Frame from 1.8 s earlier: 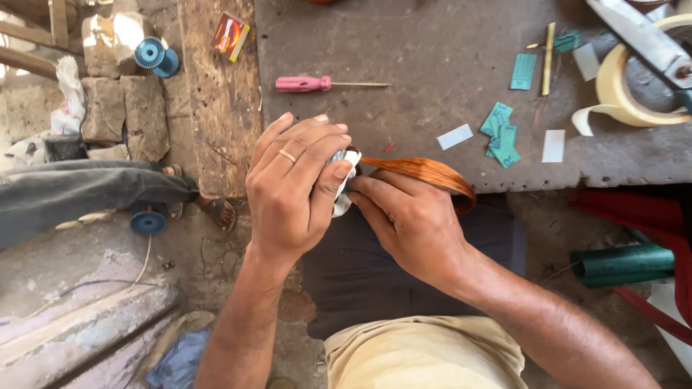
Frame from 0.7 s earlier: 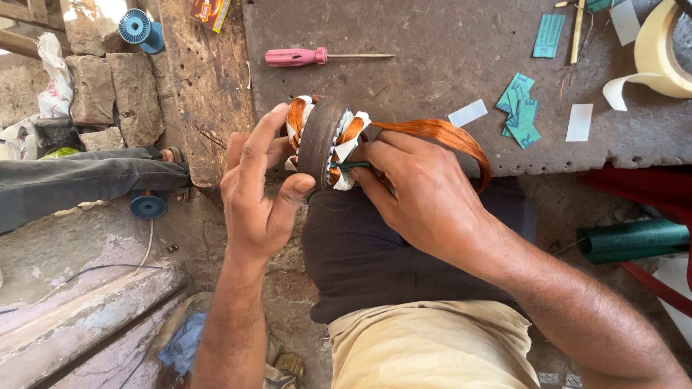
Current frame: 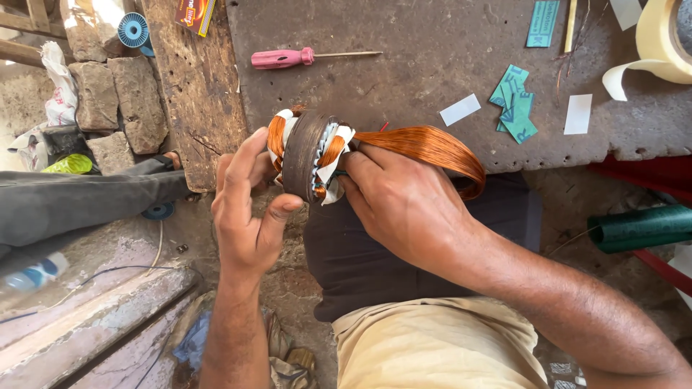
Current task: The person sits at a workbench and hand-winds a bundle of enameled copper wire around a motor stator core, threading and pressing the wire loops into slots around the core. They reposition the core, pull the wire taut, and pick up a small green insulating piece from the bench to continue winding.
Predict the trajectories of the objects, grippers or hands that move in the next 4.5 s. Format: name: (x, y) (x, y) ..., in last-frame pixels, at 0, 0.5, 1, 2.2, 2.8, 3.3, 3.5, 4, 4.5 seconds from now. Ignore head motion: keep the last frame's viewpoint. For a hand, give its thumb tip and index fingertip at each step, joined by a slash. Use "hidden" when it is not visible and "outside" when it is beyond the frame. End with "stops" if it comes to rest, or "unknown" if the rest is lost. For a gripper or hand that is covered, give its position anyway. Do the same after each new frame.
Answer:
motor stator core with copper windings: (307, 156) (309, 157) (308, 161) (306, 167) stops
small loop of copper wire: (432, 147) (433, 150) (435, 155) (424, 165) (425, 161) (425, 149) (425, 141) (429, 138) (427, 157)
left hand: (302, 207)/(257, 133) (305, 205)/(260, 140) (304, 213)/(259, 148) (302, 222)/(258, 158) stops
right hand: (347, 185)/(351, 171) (345, 186)/(351, 178) (363, 189)/(345, 176) (369, 194)/(345, 167) (355, 197)/(349, 183) (361, 194)/(347, 175) (375, 187)/(356, 165) (352, 180)/(360, 163) (371, 189)/(340, 167)

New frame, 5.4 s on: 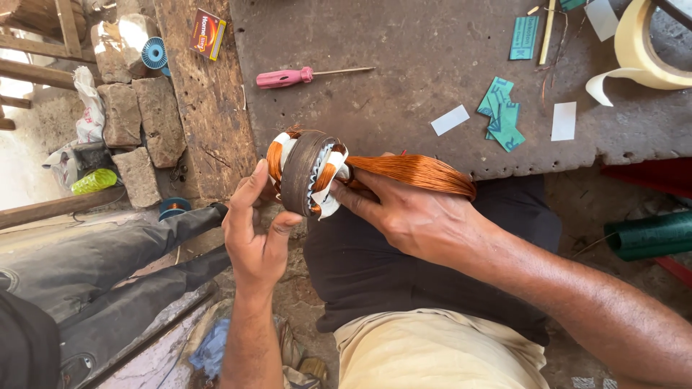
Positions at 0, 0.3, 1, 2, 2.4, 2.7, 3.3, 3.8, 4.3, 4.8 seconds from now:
motor stator core with copper windings: (306, 173) (311, 168) (315, 150) (318, 149) (319, 148) (315, 152) (316, 151) (317, 152) (312, 156) (309, 159)
small loop of copper wire: (419, 172) (426, 159) (425, 124) (429, 127) (409, 179) (425, 184) (430, 184) (429, 183) (423, 152) (418, 140)
left hand: (302, 221)/(263, 167) (297, 208)/(266, 154) (284, 134)/(287, 121) (289, 131)/(297, 124) (290, 128)/(292, 83) (302, 131)/(323, 91) (321, 129)/(329, 105) (323, 128)/(327, 107) (312, 125)/(311, 101) (313, 132)/(309, 105)
right hand: (381, 209)/(336, 182) (390, 215)/(348, 187) (371, 189)/(354, 174) (374, 193)/(365, 183) (497, 192)/(479, 181) (457, 236)/(448, 198) (484, 217)/(461, 211) (501, 208)/(479, 188) (476, 199)/(445, 160) (492, 130)/(466, 126)

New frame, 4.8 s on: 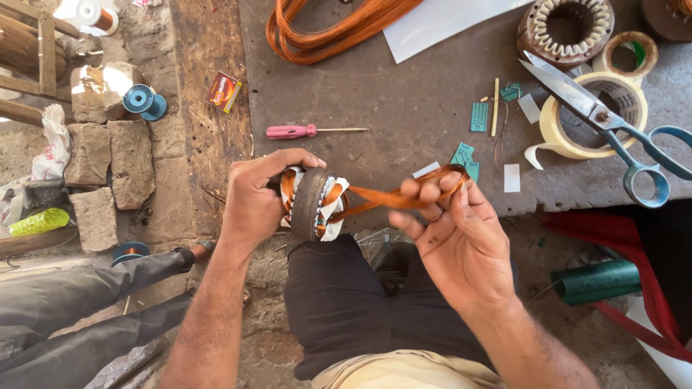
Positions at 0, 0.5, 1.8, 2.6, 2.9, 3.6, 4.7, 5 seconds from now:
small loop of copper wire: (409, 194) (374, 237) (377, 201) (372, 198) stops
left hand: (315, 182)/(316, 160) (318, 185)/(316, 161) (300, 189)/(311, 153) (309, 192)/(309, 158) (312, 192)/(311, 156) (328, 81)/(321, 32) outside outside
right hand: (465, 191)/(446, 187) (382, 280)/(361, 269) (367, 233)/(362, 220) (364, 233)/(360, 218) (363, 232)/(355, 217) (358, 231)/(350, 218) (358, 229)/(352, 218) (358, 231)/(359, 223)

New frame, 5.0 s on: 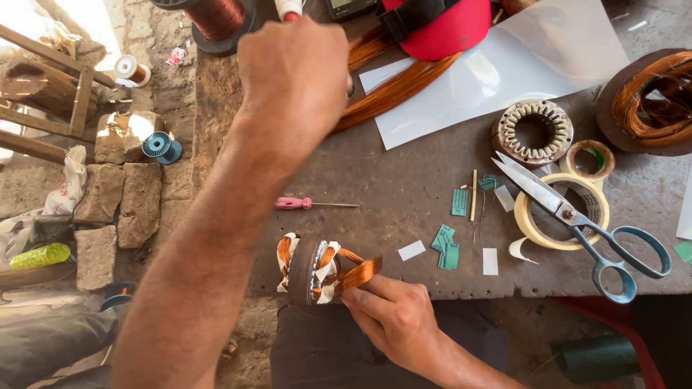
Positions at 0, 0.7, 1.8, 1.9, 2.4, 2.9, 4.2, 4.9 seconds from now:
motor stator core with copper windings: (306, 270) (312, 274) (310, 271) (308, 271) (309, 274) (308, 276) (306, 292) (302, 295)
small loop of copper wire: (360, 271) (360, 272) (362, 270) (360, 269) (360, 269) (355, 272) (354, 289) (349, 292)
left hand: (341, 76)/(317, 69) (430, 4)/outside (279, 161)/(285, 163) (226, 207)/(236, 211) (275, 267)/(277, 260) (301, 283)/(315, 273) (306, 297)/(314, 256) (298, 299)/(300, 285)
right hand: (348, 303)/(348, 295) (348, 305)/(347, 294) (352, 302)/(349, 292) (351, 301)/(348, 289) (347, 302)/(341, 286) (345, 306)/(340, 290) (338, 322)/(333, 305) (335, 321)/(330, 301)

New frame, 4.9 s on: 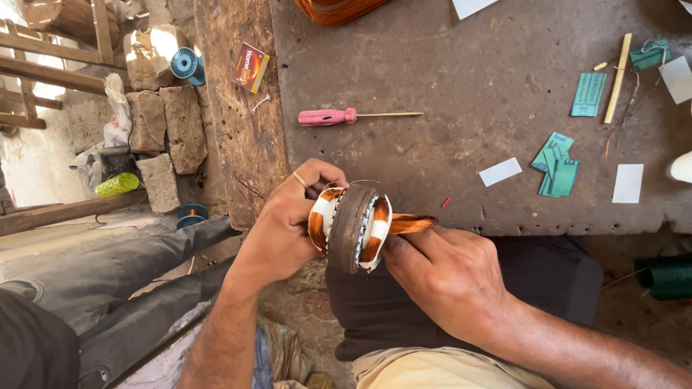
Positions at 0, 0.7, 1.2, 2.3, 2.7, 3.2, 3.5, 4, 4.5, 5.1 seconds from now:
motor stator core with copper windings: (350, 227) (349, 227) (349, 226) (349, 225) (344, 218) (347, 225) (345, 219) (351, 211) (356, 201) (381, 216)
small loop of copper wire: (410, 224) (409, 220) (404, 220) (397, 218) (391, 208) (393, 227) (390, 221) (394, 216) (399, 201) (426, 217)
green insulating piece: (559, 178) (559, 178) (559, 178) (559, 178) (559, 178) (559, 178) (559, 178) (559, 178) (567, 198) (468, 317)
left hand: (346, 230)/(348, 214) (341, 236)/(340, 221) (322, 227)/(336, 215) (321, 216)/(322, 211) (321, 213)/(315, 209) (323, 207)/(319, 201) (324, 208)/(321, 202) (328, 204)/(324, 194) (321, 201)/(316, 179) (456, 341)/(441, 308)
right hand: (392, 257)/(384, 235) (398, 253)/(391, 232) (391, 253)/(387, 235) (393, 247)/(394, 235) (423, 246)/(396, 225) (417, 247)/(390, 239) (412, 242)/(377, 234) (449, 254)/(430, 237) (563, 224)/(574, 210) (488, 330)/(493, 318)

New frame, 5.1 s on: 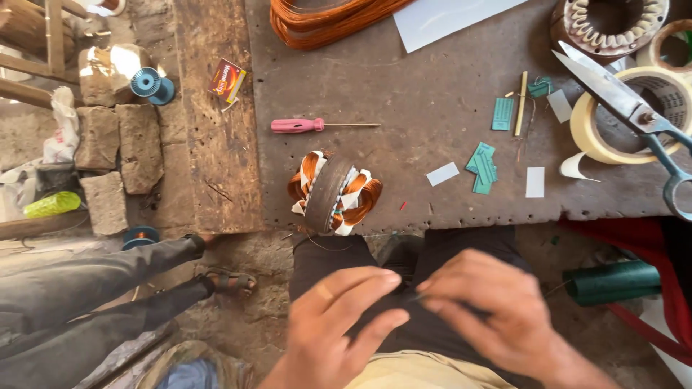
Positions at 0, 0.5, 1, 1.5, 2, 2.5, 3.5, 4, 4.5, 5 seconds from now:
motor stator core with copper windings: (329, 194) (329, 194) (329, 194) (331, 212) (323, 222) (326, 222) (330, 219) (326, 219) (329, 218) (336, 214)
small loop of copper wire: (368, 198) (368, 198) (368, 198) (363, 204) (357, 216) (358, 217) (362, 217) (363, 218) (363, 217) (371, 215)
green insulating piece: (412, 296) (399, 304) (400, 331) (348, 230) hidden hidden hidden hidden hidden hidden
left hand: (401, 314)/(385, 282) (393, 315)/(393, 293) (401, 337)/(385, 317) (336, 191)/(335, 176) (325, 228)/(321, 212) (326, 229)/(327, 213) (328, 223)/(328, 208) (327, 222)/(327, 208) (329, 220)/(326, 207) (335, 202)/(336, 190)
right hand: (429, 306)/(431, 292) (408, 315)/(412, 286) (411, 337)/(414, 313) (363, 243)/(360, 227) (354, 249)/(349, 233) (353, 246)/(353, 235) (353, 246)/(351, 234) (374, 259)/(356, 233) (369, 263)/(342, 233) (379, 261)/(356, 235)

